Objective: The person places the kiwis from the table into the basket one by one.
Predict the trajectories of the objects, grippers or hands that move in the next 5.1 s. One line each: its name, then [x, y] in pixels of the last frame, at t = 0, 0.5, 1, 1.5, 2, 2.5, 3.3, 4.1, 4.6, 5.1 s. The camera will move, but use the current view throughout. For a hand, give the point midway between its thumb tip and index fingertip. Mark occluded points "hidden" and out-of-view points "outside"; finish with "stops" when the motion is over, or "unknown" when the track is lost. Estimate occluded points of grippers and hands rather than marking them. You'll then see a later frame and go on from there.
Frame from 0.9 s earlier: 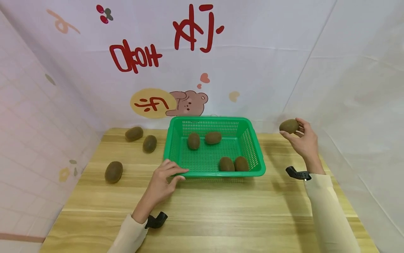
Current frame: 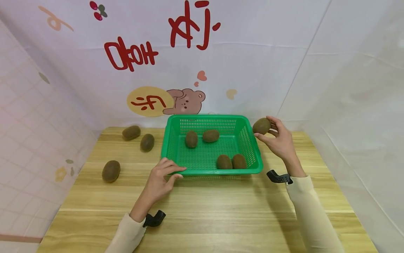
brown kiwi: [262, 126] [248, 130] [221, 149] stops
left hand: [184, 174] [184, 174] [184, 174] [184, 174] [184, 174] [184, 174] [185, 171] [161, 156] [140, 152] [122, 156]
right hand: [263, 126] [249, 129] [242, 132] [243, 140] [239, 159] [241, 173] stops

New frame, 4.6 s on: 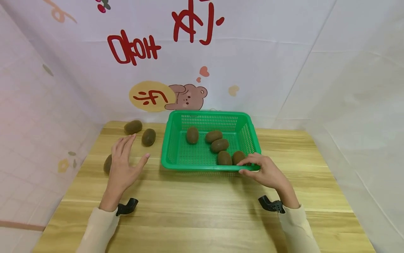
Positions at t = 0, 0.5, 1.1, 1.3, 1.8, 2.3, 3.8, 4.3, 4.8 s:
brown kiwi: [110, 164] [110, 164] [112, 164] [113, 164] [116, 164] [125, 160] [150, 144] [160, 142] [173, 141]
left hand: [141, 146] [123, 150] [112, 160] [113, 161] [118, 161] [127, 158] [151, 143] [163, 141] [178, 139]

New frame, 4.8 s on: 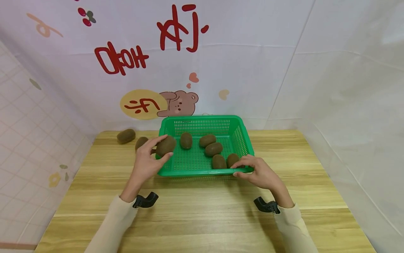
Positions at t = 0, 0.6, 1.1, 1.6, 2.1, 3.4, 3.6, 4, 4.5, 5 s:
brown kiwi: [165, 147] [203, 160] stops
brown kiwi: [141, 144] [141, 144] [141, 144] [141, 144] [141, 144] [143, 143] [142, 142] [142, 141] [144, 137] [154, 134]
left hand: [170, 145] [170, 143] [157, 137] [149, 136] [143, 138] [144, 142] [145, 140] [145, 138] [147, 135] [158, 133]

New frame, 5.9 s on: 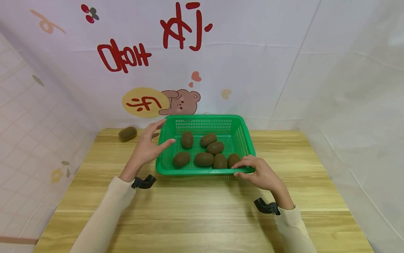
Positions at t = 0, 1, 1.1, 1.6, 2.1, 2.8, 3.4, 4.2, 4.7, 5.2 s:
brown kiwi: [128, 134] [128, 134] [128, 134] [128, 134] [128, 134] [127, 134] [131, 135] [136, 135] [138, 134] [144, 132]
left hand: [170, 130] [150, 124] [147, 124] [131, 126] [127, 129] [127, 133] [130, 133] [136, 134] [138, 133] [145, 131]

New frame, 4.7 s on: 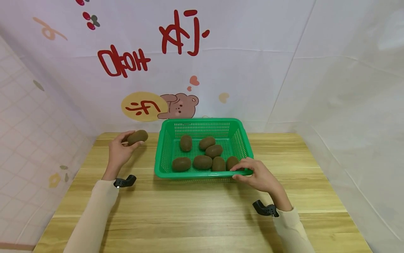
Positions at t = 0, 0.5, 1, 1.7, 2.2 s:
brown kiwi: [138, 137] [143, 135] [152, 134] [166, 134] [176, 151]
left hand: [137, 137] [144, 134] [152, 133] [166, 133] [169, 133]

